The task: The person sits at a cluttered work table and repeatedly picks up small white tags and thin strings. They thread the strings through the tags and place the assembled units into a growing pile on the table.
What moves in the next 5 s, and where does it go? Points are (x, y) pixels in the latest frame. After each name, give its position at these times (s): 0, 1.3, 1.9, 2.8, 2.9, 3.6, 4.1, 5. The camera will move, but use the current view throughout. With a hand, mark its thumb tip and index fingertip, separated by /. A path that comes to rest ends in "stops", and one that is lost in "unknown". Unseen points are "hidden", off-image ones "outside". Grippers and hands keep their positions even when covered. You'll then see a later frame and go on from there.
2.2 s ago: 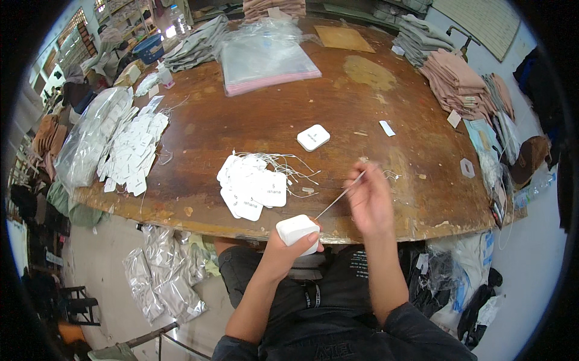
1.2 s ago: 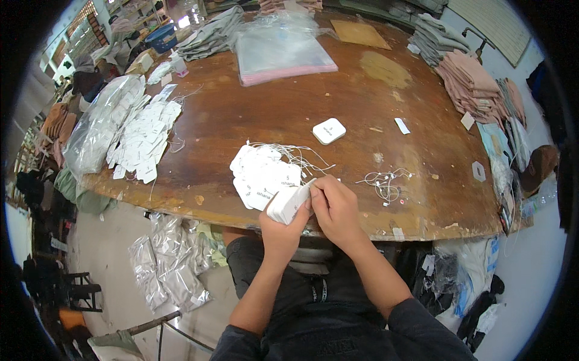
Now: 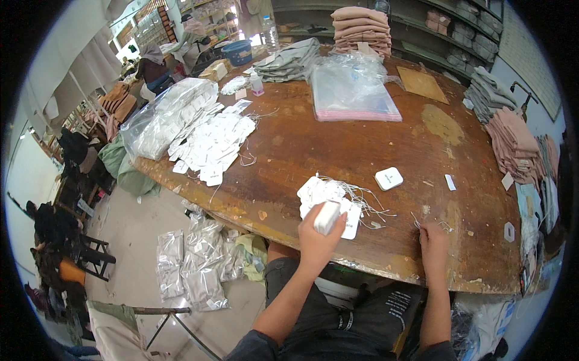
stack of white tags: (327, 218) (379, 253) (355, 230) (359, 267) (353, 260) (313, 222) (339, 232) (345, 241)
thin white string: (417, 221) (409, 235) (381, 227) (376, 228) (382, 228) hidden hidden hidden
thin white string: hidden hidden hidden hidden hidden (446, 214) (368, 229) (398, 214)
left hand: (343, 215)/(333, 206) (390, 262)/(392, 251) (363, 235)/(361, 220) (355, 253)/(362, 241) (357, 256)/(363, 244) (322, 221)/(316, 208) (354, 231)/(349, 219) (354, 241)/(357, 231)
right hand: (424, 231)/(424, 227) (433, 224)/(425, 217) (380, 226)/(379, 226) (386, 217)/(384, 223) (394, 213)/(392, 220) (451, 208)/(451, 200) (367, 230)/(367, 229) (419, 206)/(421, 213)

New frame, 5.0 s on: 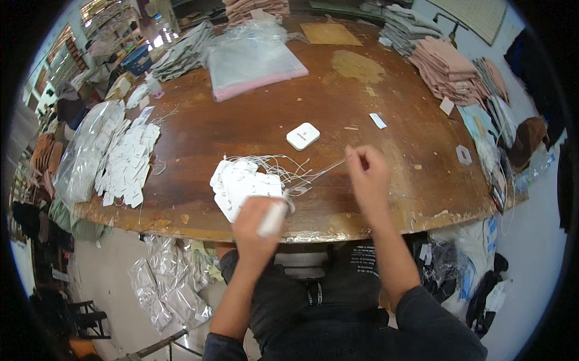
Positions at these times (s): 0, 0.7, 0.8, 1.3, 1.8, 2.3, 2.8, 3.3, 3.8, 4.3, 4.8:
stack of white tags: (271, 218) (233, 225) (246, 225) (267, 200) (260, 212) (302, 236) (241, 192) (219, 207) (269, 223) (272, 210) (268, 213)
thin white string: hidden hidden hidden (301, 194) (339, 206) (317, 190) (304, 153) hidden hidden hidden hidden
thin white string: hidden hidden hidden hidden hidden hidden hidden (336, 175) (299, 212) (297, 199) (295, 186)
left hand: (281, 215)/(279, 204) (242, 225)/(238, 211) (259, 226)/(253, 211) (275, 200)/(264, 186) (279, 206)/(269, 194) (300, 227)/(303, 215) (255, 191)/(241, 176) (233, 201)/(228, 191) (285, 228)/(285, 209) (281, 205)/(272, 191) (285, 208)/(279, 200)
right hand: (344, 156)/(349, 163) (394, 172)/(392, 166) (390, 170)/(388, 165) (304, 203)/(310, 196) (282, 192)/(285, 190) (317, 169)/(323, 180) (332, 139)/(334, 141) (346, 174)/(339, 167) (317, 214)/(313, 210) (299, 203)/(301, 203) (295, 197)/(296, 195)

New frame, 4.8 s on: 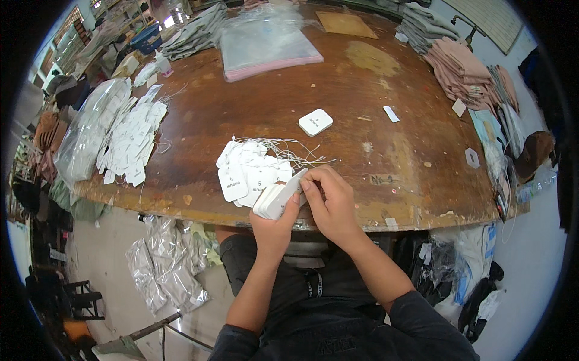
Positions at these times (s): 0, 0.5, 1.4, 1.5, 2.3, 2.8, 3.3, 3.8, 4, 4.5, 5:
stack of white tags: (276, 199) (307, 232) (189, 197) (172, 186) (132, 173) (135, 174) (126, 174) (191, 141) (185, 141) (190, 147) (191, 144)
pile of white tags with strings: (251, 169) (251, 169) (187, 154) (166, 151) (145, 154) stops
large bundle of white strings: (146, 73) (146, 73) (146, 73) (146, 73) (146, 73) (155, 80) (139, 55) (228, 85) (207, 79) (206, 72) hidden
small bundle of white strings: hidden hidden hidden hidden hidden hidden (147, 72) (147, 72) (147, 72) (147, 72) (149, 85)
thin white string: (306, 171) (312, 181) hidden hidden hidden hidden hidden hidden hidden hidden hidden
left hand: (294, 194)/(288, 185) (298, 217)/(304, 206) (194, 184)/(191, 181) (175, 175)/(173, 174) (133, 173)/(126, 167) (140, 179)/(129, 167) (127, 171)/(120, 168) (197, 140)/(186, 127) (187, 145)/(178, 132) (188, 152)/(181, 140) (188, 150)/(183, 137)
right hand: (305, 184)/(307, 182) (309, 181)/(313, 188) (203, 184)/(187, 159) (180, 178)/(165, 153) (164, 82)/(169, 80) (165, 73)/(172, 71) (148, 53)/(151, 46) (237, 86)/(228, 76) (213, 76)/(206, 69) (150, 91)/(142, 77) (153, 82)/(149, 81)

